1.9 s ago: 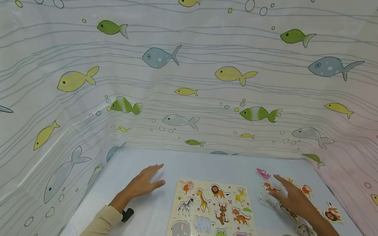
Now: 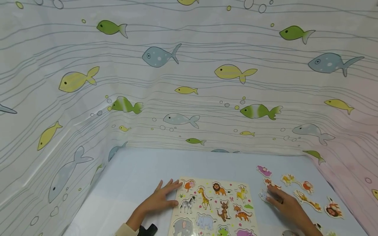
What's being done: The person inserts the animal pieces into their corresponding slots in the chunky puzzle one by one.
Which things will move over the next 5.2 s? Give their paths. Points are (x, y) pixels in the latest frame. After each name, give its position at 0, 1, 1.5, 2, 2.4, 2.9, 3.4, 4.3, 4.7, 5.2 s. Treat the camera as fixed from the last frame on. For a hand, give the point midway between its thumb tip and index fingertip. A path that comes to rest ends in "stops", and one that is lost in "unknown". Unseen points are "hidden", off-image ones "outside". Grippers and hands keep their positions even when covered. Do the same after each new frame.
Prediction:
light blue rhino puzzle piece: (265, 196) (264, 196) (264, 195) (264, 195) (264, 195) (264, 195) (261, 193) (247, 195) (242, 196) (233, 198)
right hand: (263, 194) (262, 195) (263, 195) (264, 196) (264, 195) (264, 195) (260, 192) (249, 196) (242, 196) (233, 198)

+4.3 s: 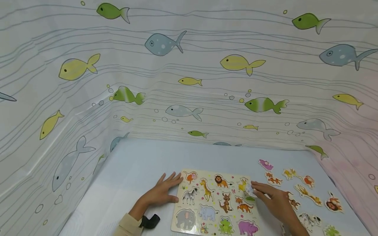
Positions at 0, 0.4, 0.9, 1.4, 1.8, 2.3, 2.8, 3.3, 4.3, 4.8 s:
light blue rhino puzzle piece: (250, 189) (245, 190) (236, 192) (227, 198) (219, 202) (212, 206) (208, 209) (204, 211) stops
right hand: (250, 190) (244, 190) (235, 192) (224, 197) (217, 200) (210, 204) (205, 208) (201, 210) (200, 213) (200, 213)

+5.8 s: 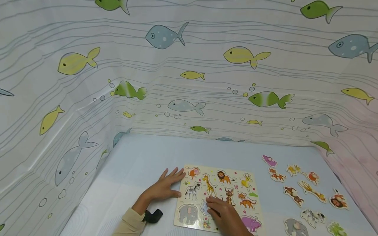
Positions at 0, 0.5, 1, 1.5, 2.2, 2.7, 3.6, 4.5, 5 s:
right hand: (202, 209) (202, 209) (204, 206) (238, 185) (288, 166) (296, 164) (299, 165) (295, 166) (293, 167)

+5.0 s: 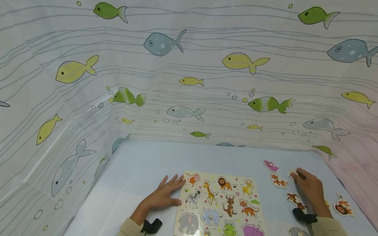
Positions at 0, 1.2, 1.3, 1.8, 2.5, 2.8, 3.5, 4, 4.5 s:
yellow deer puzzle piece: (294, 175) (293, 176) (292, 176) (288, 172) (272, 172) (266, 175) (255, 181) (252, 183) (249, 185)
right hand: (295, 172) (295, 173) (295, 172) (286, 167) (271, 169) (264, 171) (251, 177) (249, 179) (246, 181)

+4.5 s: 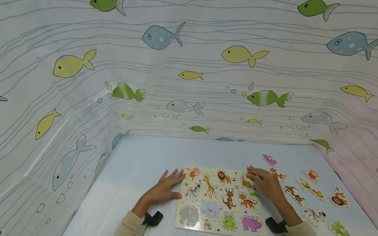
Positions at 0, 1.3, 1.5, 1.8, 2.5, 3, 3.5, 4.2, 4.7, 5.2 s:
right hand: (245, 174) (245, 178) (244, 178) (243, 179) (242, 181) (241, 182) (241, 182) (240, 175) (246, 171) (279, 163)

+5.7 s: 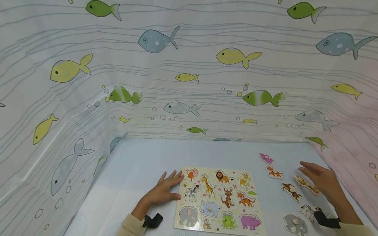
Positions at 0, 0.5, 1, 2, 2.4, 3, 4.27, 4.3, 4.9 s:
lion puzzle piece: (333, 193) (333, 193) (333, 193) (334, 193) (333, 193) (333, 194) (323, 186) (322, 185) (297, 179)
right hand: (298, 166) (317, 174) (337, 184) (332, 193) (332, 192) (332, 190) (324, 184) (323, 183) (296, 178)

